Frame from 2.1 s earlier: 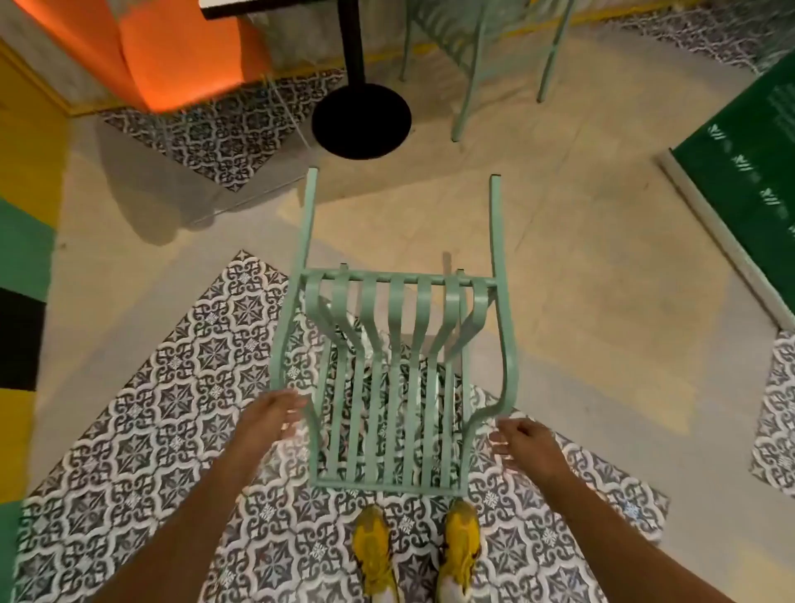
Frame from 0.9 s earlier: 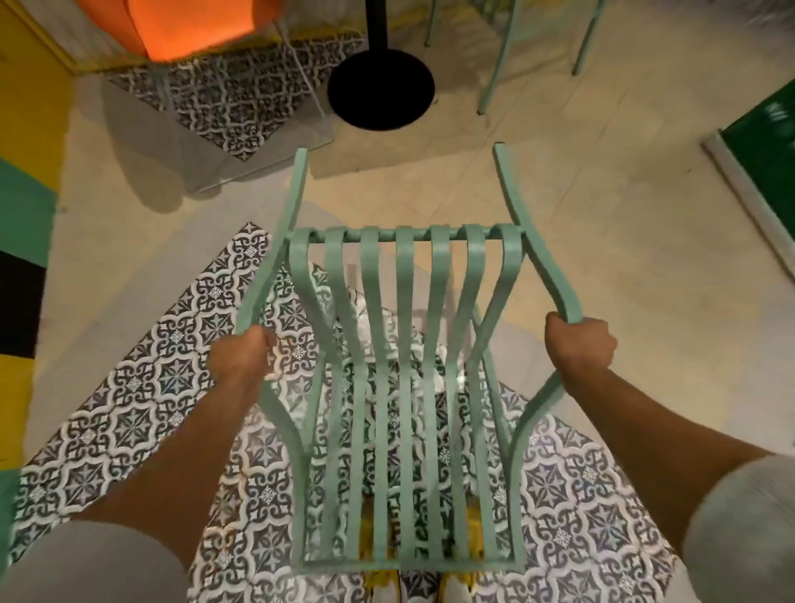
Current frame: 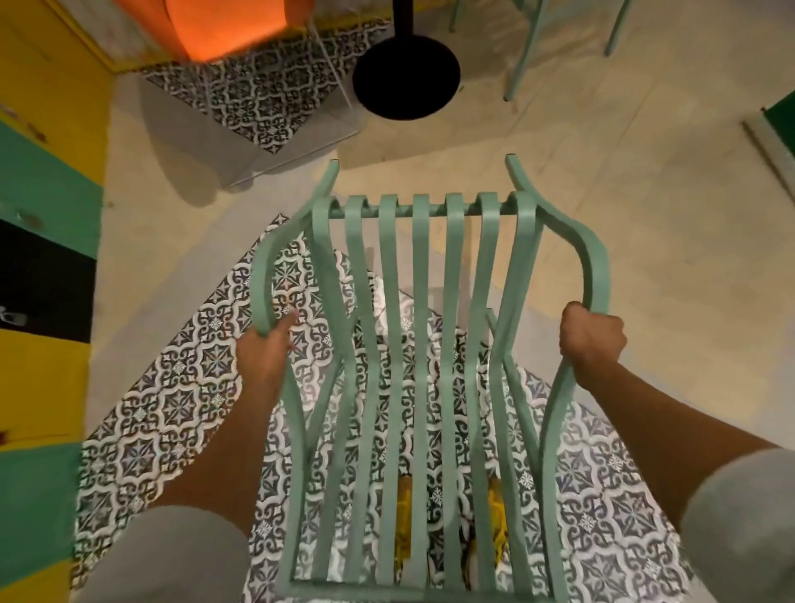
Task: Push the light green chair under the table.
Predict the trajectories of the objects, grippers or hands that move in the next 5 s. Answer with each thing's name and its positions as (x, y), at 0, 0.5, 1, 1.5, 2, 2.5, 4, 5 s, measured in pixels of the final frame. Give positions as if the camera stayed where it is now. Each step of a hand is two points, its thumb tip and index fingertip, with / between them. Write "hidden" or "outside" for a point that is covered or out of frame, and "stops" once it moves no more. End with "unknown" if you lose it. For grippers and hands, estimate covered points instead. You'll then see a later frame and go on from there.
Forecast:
light green slatted chair: (420, 367) (429, 365) (426, 379) (428, 390) (430, 408) (434, 431) (457, 397) (479, 250)
left hand: (295, 312)/(289, 329) (300, 333)/(295, 344) (291, 327)/(294, 347) (302, 387)/(288, 410) (312, 390)/(301, 409) (362, 423)/(339, 395) (424, 540)/(417, 500) (461, 357)/(444, 338)
right hand: (575, 311)/(583, 326) (566, 289)/(567, 304) (550, 331)/(567, 345) (558, 367)/(573, 394) (563, 373)/(585, 392) (524, 411)/(530, 394) (527, 524)/(547, 480) (557, 344)/(552, 317)

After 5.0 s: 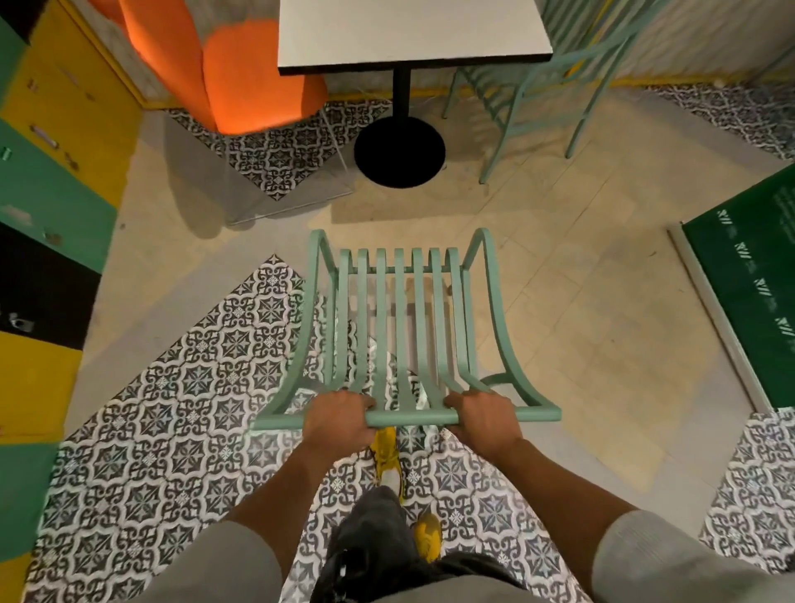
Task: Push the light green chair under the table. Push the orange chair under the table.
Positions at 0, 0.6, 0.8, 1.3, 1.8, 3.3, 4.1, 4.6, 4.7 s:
light green slatted chair: (402, 346) (413, 281) (420, 262) (434, 216) (416, 172) (289, 80) stops
left hand: (378, 419)/(374, 401) (382, 340)/(384, 333) (396, 310)/(396, 303) (414, 248)/(418, 239) (399, 191)/(401, 186) (373, 97)/(333, 96) outside outside outside
right hand: (444, 416)/(447, 396) (451, 338)/(451, 321) (463, 310)/(461, 298) (481, 243)/(476, 238) (459, 186)/(454, 182) (396, 89)/(401, 93) outside outside outside

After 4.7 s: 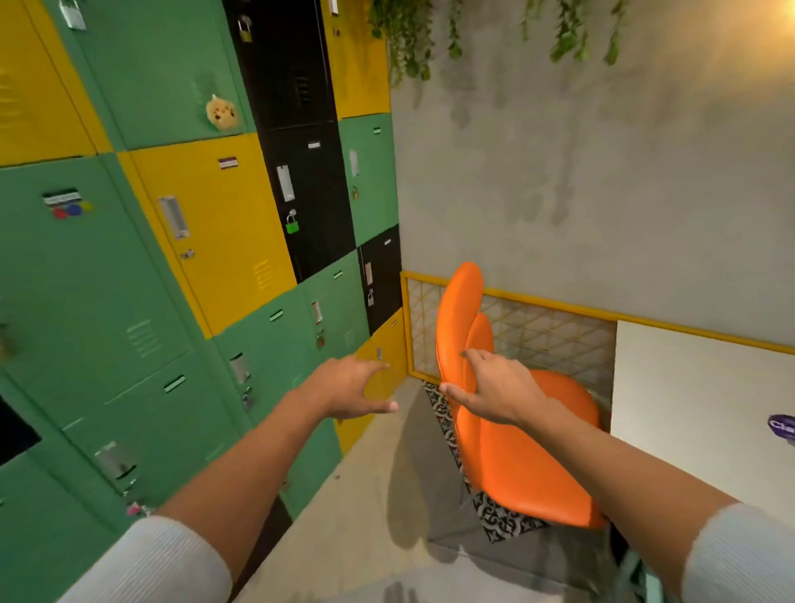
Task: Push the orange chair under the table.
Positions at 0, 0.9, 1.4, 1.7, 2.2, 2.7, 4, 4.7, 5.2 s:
orange padded chair: (497, 435) (501, 389) (516, 403) (511, 404) (496, 410) (504, 395) (526, 380) (521, 382) (531, 380)
left hand: (399, 408)/(388, 361) (414, 306)/(437, 279) (433, 312)/(462, 303) (434, 300)/(458, 299) (447, 294)/(468, 295) (460, 284)/(481, 285) (462, 266)/(483, 270) (462, 268)/(484, 272) (466, 263)/(487, 279)
right hand: (441, 381)/(464, 349) (429, 326)/(449, 323) (429, 317)/(450, 327) (431, 315)/(454, 325) (443, 310)/(461, 325) (458, 301)/(471, 310) (462, 270)/(465, 286) (462, 269)/(467, 290) (462, 272)/(474, 295)

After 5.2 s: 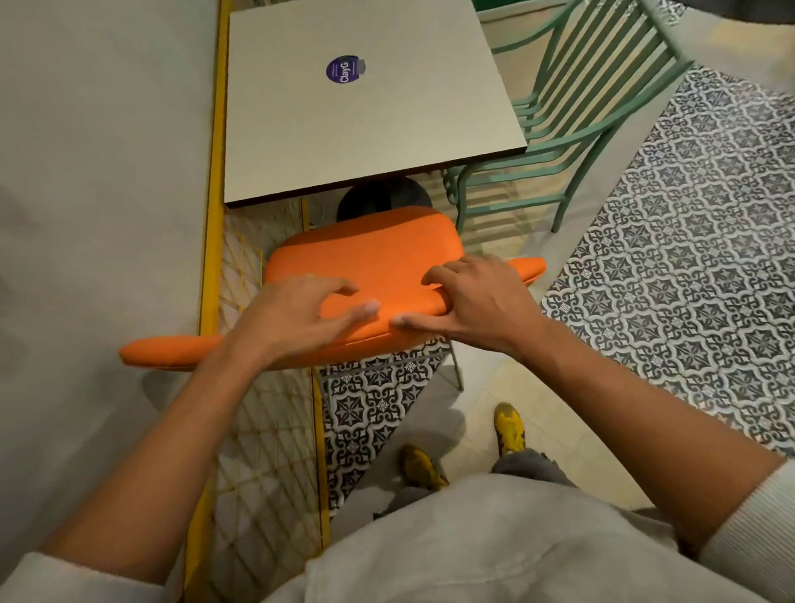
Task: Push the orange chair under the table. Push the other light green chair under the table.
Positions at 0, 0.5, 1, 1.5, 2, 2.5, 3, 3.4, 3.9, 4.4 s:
light green slatted chair: (565, 112) (565, 112) (565, 112) (565, 112) (565, 112) (565, 112) (554, 86) (533, 119) (534, 109) (531, 115)
orange padded chair: (366, 286) (382, 279) stops
left hand: (379, 308)/(360, 281) (654, 225)/(596, 211) (752, 265)/(681, 240) (767, 195)/(699, 178) outside/(730, 67) outside/(731, 1) outside/(674, 2) (655, 17)/(651, 31) (662, 13)/(644, 25) (671, 36)/(651, 44)
right hand: (400, 317)/(430, 280) (675, 270)/(695, 245) (788, 302)/outside outside outside outside outside outside outside outside

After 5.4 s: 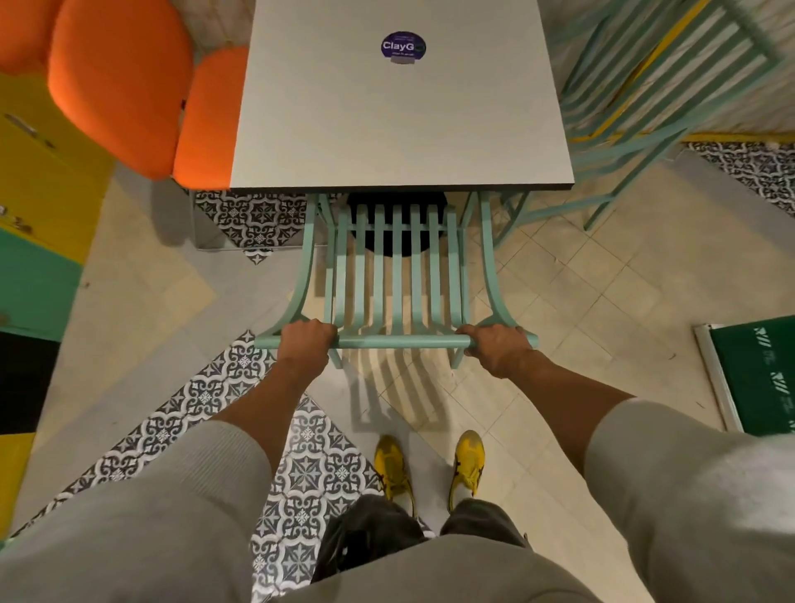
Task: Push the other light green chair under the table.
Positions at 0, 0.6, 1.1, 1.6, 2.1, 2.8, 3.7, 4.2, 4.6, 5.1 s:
light green slatted chair: (397, 286) (399, 282) (446, 280) stops
light green slatted chair: (615, 118) (615, 118) (615, 118) (615, 118) (615, 118) (615, 118) (620, 73) (606, 91) (600, 87) (587, 90)
left hand: (317, 344)/(325, 338) (369, 350)/(351, 330) (568, 302)/(533, 257) (790, 251)/(714, 208) (789, 176)/(746, 143) outside/(781, 23) (753, 29)/(735, 31) (748, 37)/(727, 41) (741, 42)/(724, 45) (723, 47)/(708, 51)
right hand: (471, 346)/(466, 335) (474, 348)/(480, 323) (645, 304)/(651, 271) outside outside outside outside outside outside outside

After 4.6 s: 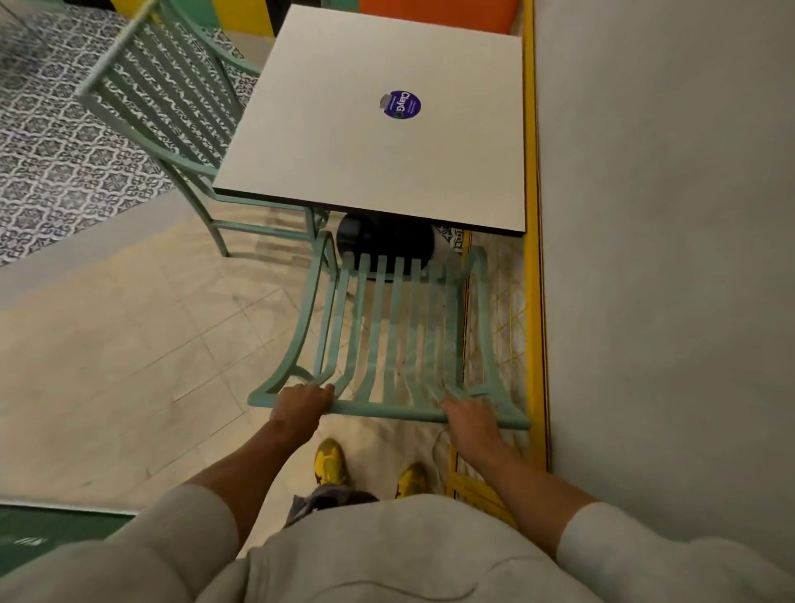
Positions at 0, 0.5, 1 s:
light green slatted chair: (395, 342) (390, 322) (387, 320)
left hand: (317, 400)/(327, 386) (312, 366)/(319, 358) (336, 386)/(323, 360)
right hand: (458, 418)/(446, 409) (445, 383)/(441, 381) (398, 390)/(427, 365)

